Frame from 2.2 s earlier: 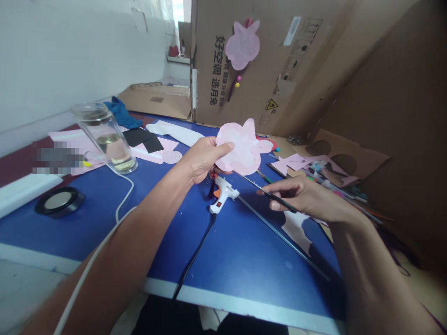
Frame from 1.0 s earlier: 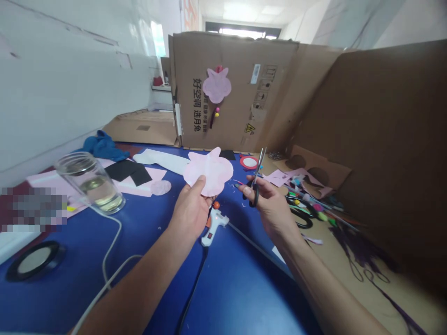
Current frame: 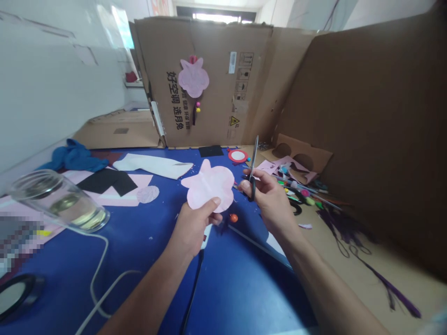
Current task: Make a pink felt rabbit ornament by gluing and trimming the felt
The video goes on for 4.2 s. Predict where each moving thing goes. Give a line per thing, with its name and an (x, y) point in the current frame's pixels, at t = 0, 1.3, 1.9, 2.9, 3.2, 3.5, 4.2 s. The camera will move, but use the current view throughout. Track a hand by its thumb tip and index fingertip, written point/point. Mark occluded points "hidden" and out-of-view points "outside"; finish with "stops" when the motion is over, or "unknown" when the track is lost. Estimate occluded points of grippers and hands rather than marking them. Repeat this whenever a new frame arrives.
pink felt rabbit ornament with beaded tassel: (211, 188) (179, 185) stops
black-handled scissors: (252, 174) (212, 211) (216, 211) stops
left hand: (224, 199)/(218, 193) (191, 187)/(190, 185) stops
right hand: (239, 184)/(242, 174) (205, 220)/(205, 215) (208, 221)/(207, 211) (208, 220)/(207, 212) stops

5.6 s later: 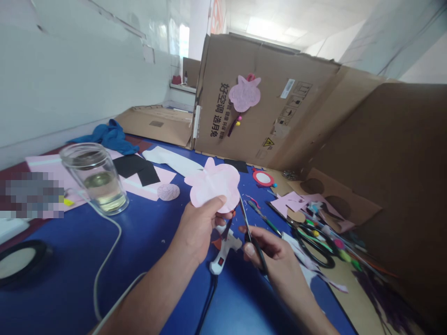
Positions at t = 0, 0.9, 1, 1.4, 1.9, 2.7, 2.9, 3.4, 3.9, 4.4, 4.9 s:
pink felt rabbit ornament with beaded tassel: (214, 188) (215, 189) (215, 189) (215, 188) (215, 189) (214, 188) (219, 190) (229, 195) (237, 194) (246, 203) (255, 203)
black-handled scissors: (250, 234) (250, 233) (250, 234) (251, 233) (251, 234) (251, 231) (254, 226) (279, 216) (299, 223) (301, 224) (294, 230)
left hand: (230, 197)/(228, 195) (229, 198)/(228, 198) (229, 198)/(228, 197) (229, 199)/(227, 196) (229, 198)/(228, 196) (229, 198)/(227, 196) (230, 200)/(229, 197) (233, 214)/(231, 205) (237, 211)/(233, 208) (247, 219)/(242, 214) (259, 229)/(249, 231)
right hand: (242, 243)/(235, 232) (243, 243)/(236, 231) (242, 243)/(236, 230) (244, 243)/(236, 231) (243, 243)/(236, 230) (242, 237)/(237, 228) (245, 232)/(242, 221) (278, 220)/(266, 211) (287, 228)/(289, 221) (279, 227)/(286, 222) (275, 228)/(285, 224)

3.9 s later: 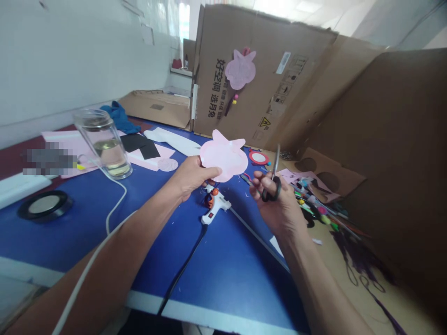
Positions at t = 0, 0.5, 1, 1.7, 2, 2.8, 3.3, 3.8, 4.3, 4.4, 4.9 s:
pink felt rabbit ornament with beaded tassel: (223, 157) (231, 164) (239, 163) (237, 161) (240, 163) (209, 146) (203, 146) stops
black-handled scissors: (273, 176) (276, 179) (271, 184) (279, 182) (280, 182) (237, 191) (224, 194) (220, 195) stops
left hand: (223, 171)/(220, 170) (231, 176)/(228, 174) (241, 185)/(234, 188) (239, 183)/(234, 187) (241, 185)/(236, 188) (222, 161)/(216, 164) (219, 159)/(214, 157) (220, 158)/(213, 158) (217, 160)/(212, 159) stops
right hand: (262, 178)/(267, 178) (255, 179)/(266, 181) (253, 180)/(265, 182) (262, 176)/(272, 179) (260, 178)/(272, 180) (223, 202)/(226, 193) (209, 210)/(209, 196) (208, 210)/(206, 198) stops

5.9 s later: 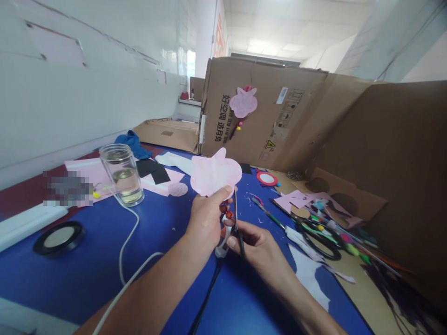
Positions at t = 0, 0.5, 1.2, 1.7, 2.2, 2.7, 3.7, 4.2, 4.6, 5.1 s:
pink felt rabbit ornament with beaded tassel: (215, 175) (213, 174) (222, 176) (239, 187) (251, 196) (259, 197) (264, 198) (267, 199) (264, 201) (255, 207)
black-handled scissors: (237, 226) (244, 218) (265, 207) (284, 204) (297, 202) (303, 200) (310, 197) (309, 196) (304, 198) (292, 201)
left hand: (231, 188)/(229, 185) (231, 186)/(228, 183) (240, 191)/(236, 188) (255, 203)/(251, 204) (266, 217)/(259, 210) (256, 201)/(253, 208) (265, 210)/(254, 212) (260, 204)/(249, 212) (258, 199)/(247, 205) (255, 196)/(245, 199)
right hand: (225, 241)/(221, 223) (232, 234)/(229, 217) (247, 222)/(249, 205) (264, 210)/(269, 198) (275, 207)/(282, 194) (282, 205)/(289, 193) (287, 202)/(292, 190) (287, 202)/(293, 191) (284, 204)/(289, 192) (274, 207)/(278, 196)

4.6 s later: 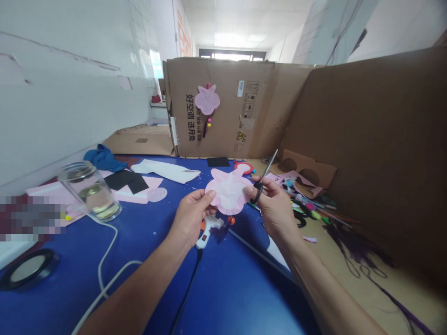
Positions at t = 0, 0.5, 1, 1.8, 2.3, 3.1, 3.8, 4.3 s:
pink felt rabbit ornament with beaded tassel: (229, 191) (221, 198) (219, 202) (228, 213) (226, 210) (229, 213) (225, 219) (219, 229)
black-handled scissors: (262, 181) (252, 186) (253, 185) (253, 183) (260, 180) (256, 189) (250, 192) (242, 197)
left hand: (220, 191)/(216, 198) (217, 188)/(212, 193) (216, 189)/(211, 194) (228, 202)/(225, 206) (223, 195)/(219, 197) (228, 201)/(224, 202) (228, 207)/(225, 203) (226, 211)/(226, 216)
right hand: (245, 190)/(252, 179) (236, 195)/(243, 184) (238, 194)/(243, 183) (239, 194)/(246, 181) (254, 180)/(246, 179) (238, 199)/(253, 195) (234, 206)/(246, 199) (226, 212)/(239, 203)

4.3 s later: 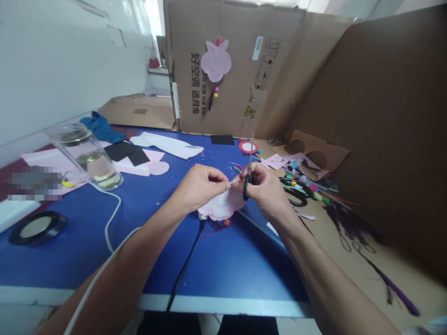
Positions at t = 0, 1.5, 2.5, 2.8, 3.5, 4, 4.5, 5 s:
pink felt rabbit ornament with beaded tassel: (223, 201) (230, 182) (214, 153) (217, 133) (212, 121) (215, 124) stops
black-handled scissors: (249, 171) (269, 164) (265, 159) (267, 141) (266, 136) stops
left hand: (231, 184)/(230, 190) (229, 178)/(222, 179) (214, 144)/(210, 144) (219, 121)/(215, 122) (217, 104)/(211, 109) (221, 107)/(214, 112) stops
right hand: (230, 185)/(245, 178) (249, 169)/(262, 167) (254, 167)/(253, 161) (256, 149)/(256, 143) (260, 144)/(254, 144) (259, 146)/(252, 143) stops

